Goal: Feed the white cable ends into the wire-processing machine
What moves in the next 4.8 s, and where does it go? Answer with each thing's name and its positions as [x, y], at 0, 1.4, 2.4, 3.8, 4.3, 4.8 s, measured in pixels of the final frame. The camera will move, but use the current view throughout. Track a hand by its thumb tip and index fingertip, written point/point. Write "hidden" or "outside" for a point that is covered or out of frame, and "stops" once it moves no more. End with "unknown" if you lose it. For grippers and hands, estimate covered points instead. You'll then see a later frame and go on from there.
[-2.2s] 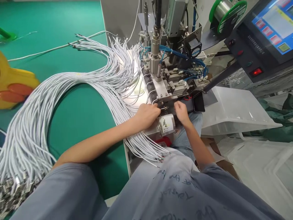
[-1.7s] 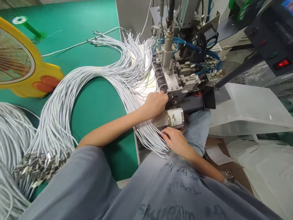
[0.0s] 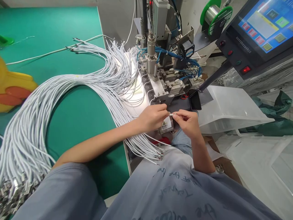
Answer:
white cable: [170, 114] [166, 109] [163, 107] [163, 107] [161, 107] [160, 108]
left hand: [166, 114]/[166, 119] [164, 110]/[163, 114] [158, 109]/[159, 111] [158, 111]/[160, 111] [152, 112]/[152, 115] [150, 112]/[151, 115]
right hand: [173, 115]/[170, 117] [170, 108]/[166, 112] [166, 107]/[166, 108] [164, 104]/[165, 106] [164, 104]/[168, 109] [169, 101]/[171, 107]

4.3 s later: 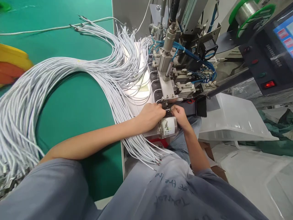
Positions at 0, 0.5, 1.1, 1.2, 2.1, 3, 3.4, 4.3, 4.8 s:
white cable: hidden hidden hidden hidden [183, 128] [181, 123] [180, 122] [171, 112] [169, 110]
left hand: [157, 114]/[156, 117] [154, 114]/[155, 117] [160, 108]/[156, 113] [165, 111]/[160, 115] [184, 125]/[179, 130] [179, 125]/[180, 130] [176, 124]/[172, 130] [167, 115]/[164, 117] [161, 112]/[165, 112]
right hand: [170, 107]/[173, 113] [176, 105]/[177, 111] [147, 141]/[142, 136] [147, 142]/[141, 136] [185, 130]/[182, 127] [183, 123]/[181, 126] [181, 123]/[180, 128] [177, 113]/[172, 114] [172, 109]/[171, 111]

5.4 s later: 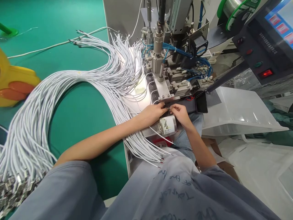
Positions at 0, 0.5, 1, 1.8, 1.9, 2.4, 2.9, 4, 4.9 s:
white cable: [162, 137] [162, 137] [162, 137] [162, 137] [162, 137] [180, 125] [180, 122] [175, 115] [167, 109]
left hand: [161, 113]/[164, 111] [161, 113]/[164, 111] [160, 113]/[162, 113] [173, 122]/[170, 123] [177, 125]/[177, 126] [181, 128]/[181, 126] [180, 125]/[182, 126] [172, 117]/[171, 120] [159, 112]/[160, 113]
right hand: [170, 108]/[169, 110] [169, 106]/[166, 107] [167, 106]/[170, 111] [173, 136]/[171, 134] [172, 136]/[170, 132] [181, 126]/[184, 122] [182, 122]/[177, 120] [177, 116]/[174, 122] [171, 107]/[170, 109]

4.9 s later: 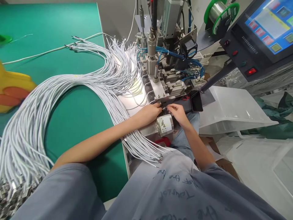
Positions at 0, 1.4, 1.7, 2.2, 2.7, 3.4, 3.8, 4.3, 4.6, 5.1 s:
white cable: [164, 109] [160, 109] [156, 107] hidden hidden hidden hidden hidden hidden hidden
white cable: hidden hidden hidden [174, 129] [176, 132] [171, 123] [168, 119] [167, 116] [164, 109] [164, 108]
left hand: [156, 111]/[157, 113] [149, 112]/[150, 116] [147, 107]/[148, 110] [176, 131]/[174, 129] [175, 133]/[175, 127] [170, 125]/[172, 128] [166, 121]/[165, 124] [164, 117]/[166, 120] [159, 111]/[158, 114] [158, 111]/[162, 110]
right hand: [167, 107]/[166, 108] [173, 103]/[172, 109] [155, 144]/[154, 144] [177, 126]/[177, 127] [171, 132]/[171, 132] [173, 123]/[170, 126] [171, 121]/[169, 127] [169, 115]/[168, 119] [168, 108]/[166, 110] [165, 107]/[166, 109]

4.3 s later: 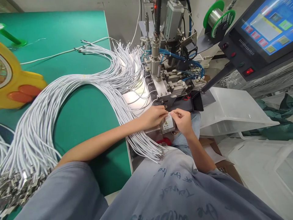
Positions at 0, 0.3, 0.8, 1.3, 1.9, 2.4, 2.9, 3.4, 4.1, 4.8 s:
white cable: [169, 113] [166, 107] [166, 107] [165, 107] [157, 106] [163, 107] hidden hidden hidden hidden
left hand: [166, 114]/[167, 117] [161, 109]/[160, 113] [160, 109]/[163, 108] [158, 110]/[160, 110] [150, 108]/[152, 109] [158, 110]/[157, 113] [179, 136]/[177, 136] [172, 114]/[172, 116] [168, 112]/[170, 115] [169, 113]/[168, 116]
right hand: [171, 112]/[169, 117] [169, 107]/[168, 108] [167, 105]/[168, 107] [165, 104]/[169, 109] [165, 123]/[164, 126] [148, 138]/[145, 139] [152, 129]/[148, 130] [173, 114]/[174, 113] [171, 111]/[170, 113] [170, 110]/[167, 110]

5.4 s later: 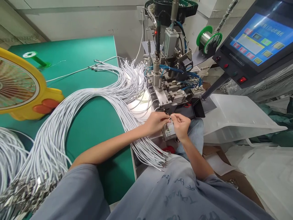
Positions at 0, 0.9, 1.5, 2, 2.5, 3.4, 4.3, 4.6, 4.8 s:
white cable: [170, 117] [168, 113] [167, 113] [164, 115] [163, 112] hidden hidden hidden hidden
left hand: [169, 119]/[170, 121] [160, 117]/[166, 115] [162, 117]/[165, 115] [154, 117]/[155, 119] [157, 114]/[157, 116] [177, 126]/[175, 128] [174, 123]/[175, 125] stops
right hand: [171, 114]/[169, 116] [169, 113]/[169, 114] [168, 112]/[169, 113] [175, 110]/[176, 115] [157, 145]/[152, 144] [179, 124]/[177, 123] [175, 120]/[174, 122] stops

